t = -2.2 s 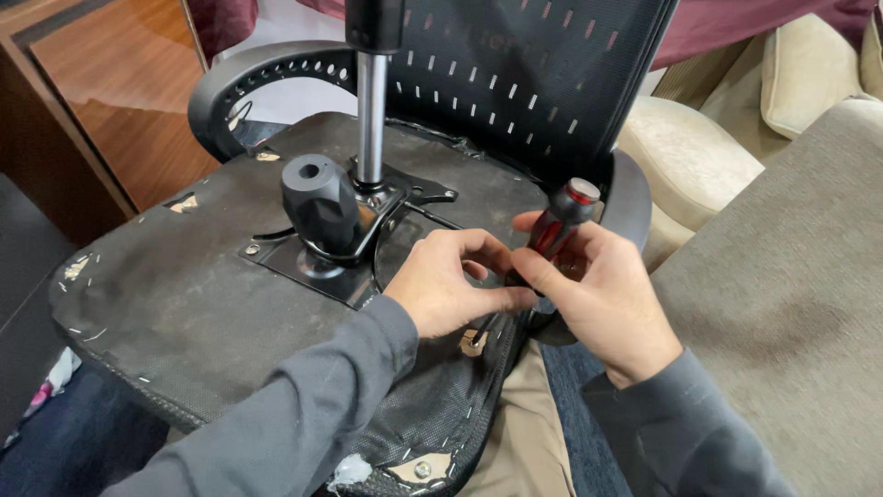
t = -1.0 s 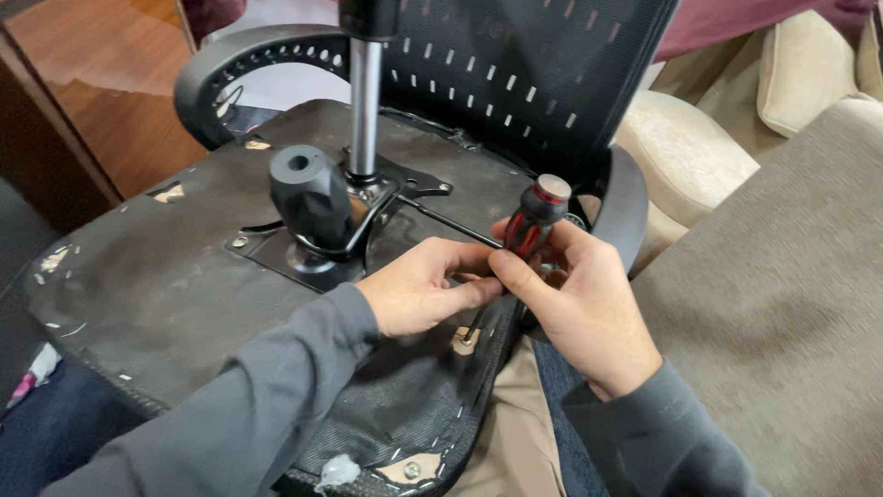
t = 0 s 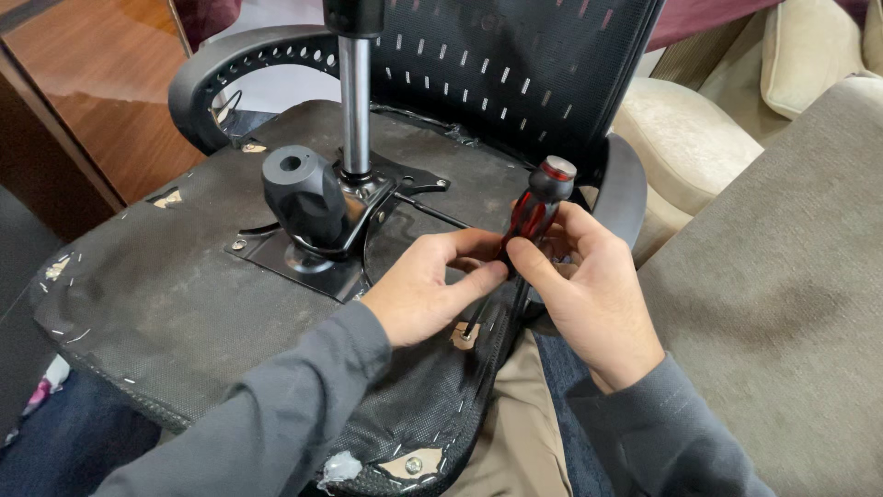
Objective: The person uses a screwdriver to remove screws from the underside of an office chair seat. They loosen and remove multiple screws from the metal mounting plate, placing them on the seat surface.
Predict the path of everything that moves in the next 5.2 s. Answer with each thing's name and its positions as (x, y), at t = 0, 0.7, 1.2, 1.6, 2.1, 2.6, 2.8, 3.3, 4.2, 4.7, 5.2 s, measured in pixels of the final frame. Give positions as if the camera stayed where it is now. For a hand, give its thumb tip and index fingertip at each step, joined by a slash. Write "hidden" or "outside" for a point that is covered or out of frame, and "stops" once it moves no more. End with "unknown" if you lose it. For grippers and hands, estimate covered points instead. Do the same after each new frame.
red and black screwdriver: (520, 237) (527, 249) (509, 243) (498, 240) (486, 245) (514, 267) (531, 269) (501, 244) (510, 246) (528, 248) (514, 247)
silver screw: (465, 335) (469, 338) (472, 340) (490, 331) (490, 331) (490, 331) (490, 331) (490, 331) (486, 335) stops
left hand: (499, 273)/(513, 250) (523, 300)/(506, 263) (500, 292)/(486, 265) (506, 282)/(497, 270) (502, 276)/(500, 260) (529, 296)/(524, 283) (536, 300)/(526, 288) (516, 274)/(510, 262) (511, 299)/(505, 263) (508, 294)/(505, 259) (518, 288)/(503, 263)
right hand: (514, 246)/(516, 222) (505, 257)/(517, 236) (493, 260)/(502, 250) (506, 291)/(495, 237) (471, 254)/(463, 216) (442, 246)/(435, 208) (448, 251)/(440, 213) (602, 333)/(584, 285) (494, 252)/(503, 219) (509, 260)/(518, 225) (508, 262)/(516, 235)

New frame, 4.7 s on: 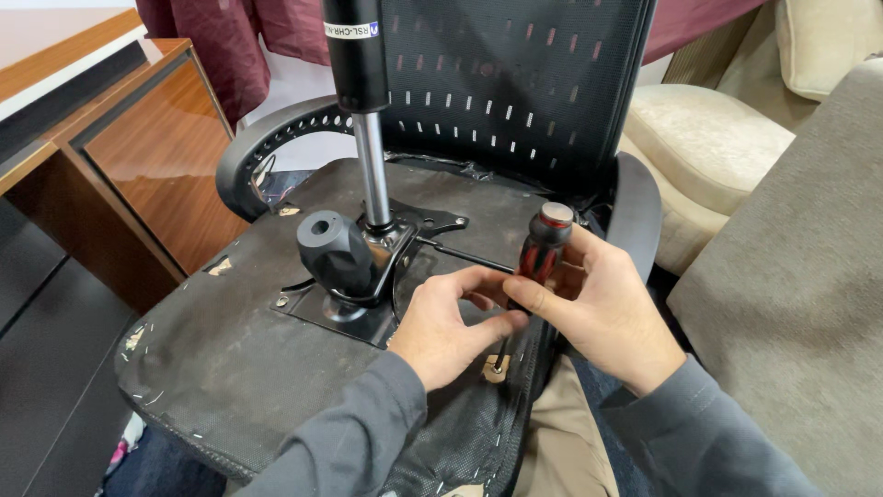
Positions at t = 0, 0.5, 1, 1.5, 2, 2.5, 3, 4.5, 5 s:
left hand: (518, 322)/(512, 287) (526, 315)/(511, 291) (534, 321)/(501, 299) (536, 320)/(528, 289) (533, 306)/(532, 289) (532, 310)/(518, 282) (524, 326)/(500, 296) (533, 319)/(515, 292) (527, 322)/(510, 293)
right hand: (513, 290)/(519, 254) (512, 291)/(519, 263) (523, 291)/(517, 257) (533, 285)/(531, 247) (525, 282)/(520, 239) (522, 285)/(510, 246) (509, 287)/(507, 250) (532, 280)/(531, 250) (526, 285)/(526, 252)

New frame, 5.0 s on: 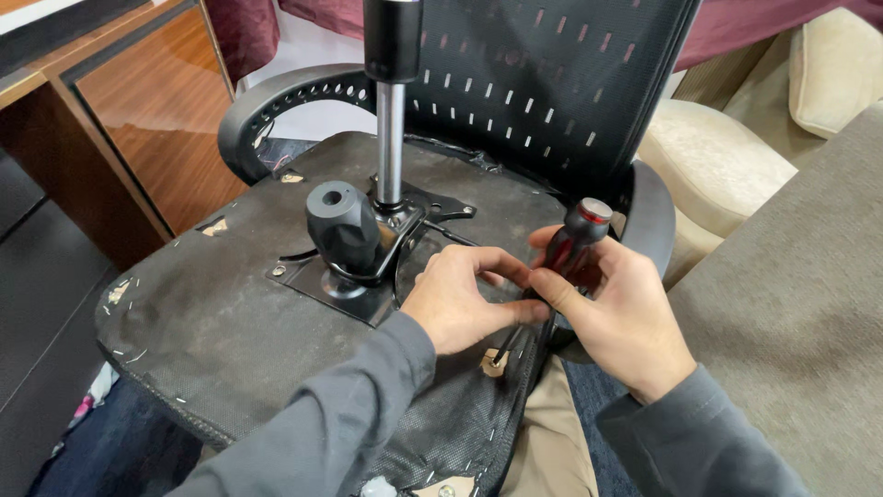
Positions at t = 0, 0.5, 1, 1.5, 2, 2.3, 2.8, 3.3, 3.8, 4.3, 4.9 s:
left hand: (537, 319)/(520, 288) (538, 323)/(521, 293) (530, 320)/(526, 288) (547, 325)/(523, 292) (544, 305)/(545, 283) (554, 311)/(541, 282) (532, 307)/(526, 277) (523, 308)/(523, 280) (542, 316)/(546, 267) (539, 312)/(537, 293) (541, 317)/(553, 293)
right hand: (540, 282)/(542, 249) (533, 287)/(534, 253) (538, 285)/(532, 256) (534, 278)/(536, 249) (547, 284)/(550, 228) (549, 279)/(545, 227) (535, 274)/(523, 231) (550, 275)/(537, 232) (535, 289)/(526, 242) (542, 291)/(533, 235) (538, 289)/(524, 244)

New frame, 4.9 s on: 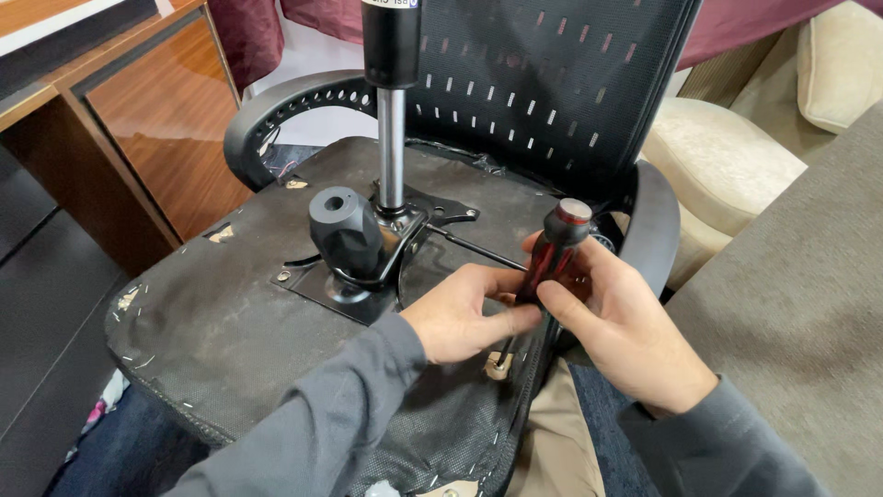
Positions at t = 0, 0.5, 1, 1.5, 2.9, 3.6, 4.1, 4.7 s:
red and black screwdriver: (541, 272) (551, 270) (538, 269) (545, 268) (581, 279) (604, 298) (544, 355) (557, 362)
silver screw: (498, 364) (494, 365) (497, 363) (493, 363) (499, 359) (499, 362) (494, 367) (449, 333)
left hand: (543, 317)/(556, 292) (545, 315)/(537, 288) (538, 331)/(510, 294) (534, 329)/(508, 298) (493, 372)/(498, 354) (496, 373)/(495, 366) (496, 361)/(492, 352) (442, 311)/(439, 302)
right hand: (540, 288)/(526, 243) (549, 286)/(540, 226) (527, 284)/(522, 231) (530, 283)/(530, 248) (561, 284)/(588, 250) (595, 292)/(609, 241) (506, 370)/(505, 358) (513, 363)/(523, 364)

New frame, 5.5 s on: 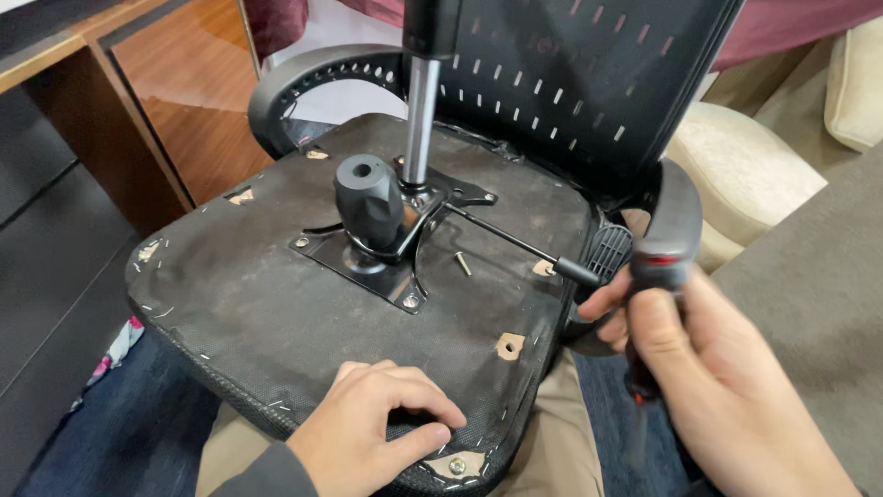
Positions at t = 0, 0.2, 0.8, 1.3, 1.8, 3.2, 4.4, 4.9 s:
red and black screwdriver: (648, 342) (624, 320) (584, 364) (567, 385) (549, 371) (566, 338) (566, 323) (550, 328)
left hand: (441, 438)/(450, 426) (454, 434)/(462, 427) (460, 451)/(469, 446) (465, 455)/(474, 447) (514, 413)/(525, 380) (537, 408)/(532, 373) (529, 378)/(545, 355) (524, 378)/(536, 347)
right hand: (641, 302)/(611, 302) (636, 305)/(607, 292) (625, 334)/(598, 331) (587, 359)/(575, 340) (533, 397)/(537, 330) (546, 356)/(544, 319) (537, 334)/(546, 287) (536, 344)/(532, 276)

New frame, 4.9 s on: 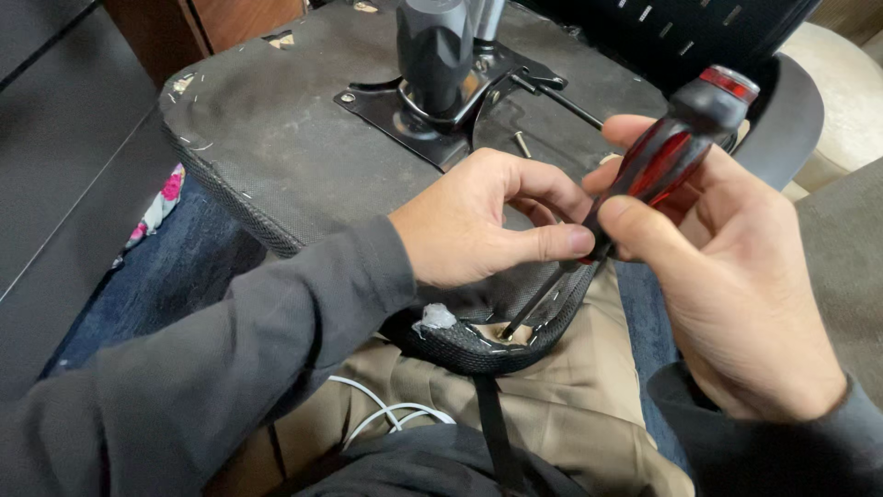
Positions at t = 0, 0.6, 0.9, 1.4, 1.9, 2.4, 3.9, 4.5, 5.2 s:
red and black screwdriver: (629, 196) (648, 204) (692, 209) (672, 235) (639, 225) (617, 218) (633, 230) stops
left hand: (589, 247)/(600, 224) (551, 253)/(574, 239) (493, 312)/(503, 295) (489, 318)/(495, 312) (576, 288)/(583, 243) (590, 262)/(601, 245) (593, 295)/(591, 250) (590, 275)/(592, 252) (586, 282)/(583, 257)
right hand: (612, 208)/(617, 136) (641, 185)/(635, 164) (705, 180)/(701, 167) (664, 226)/(684, 197) (614, 228)/(637, 168) (586, 230)/(614, 177) (593, 226)/(609, 193) (593, 224)/(622, 170) (600, 229)/(616, 202)

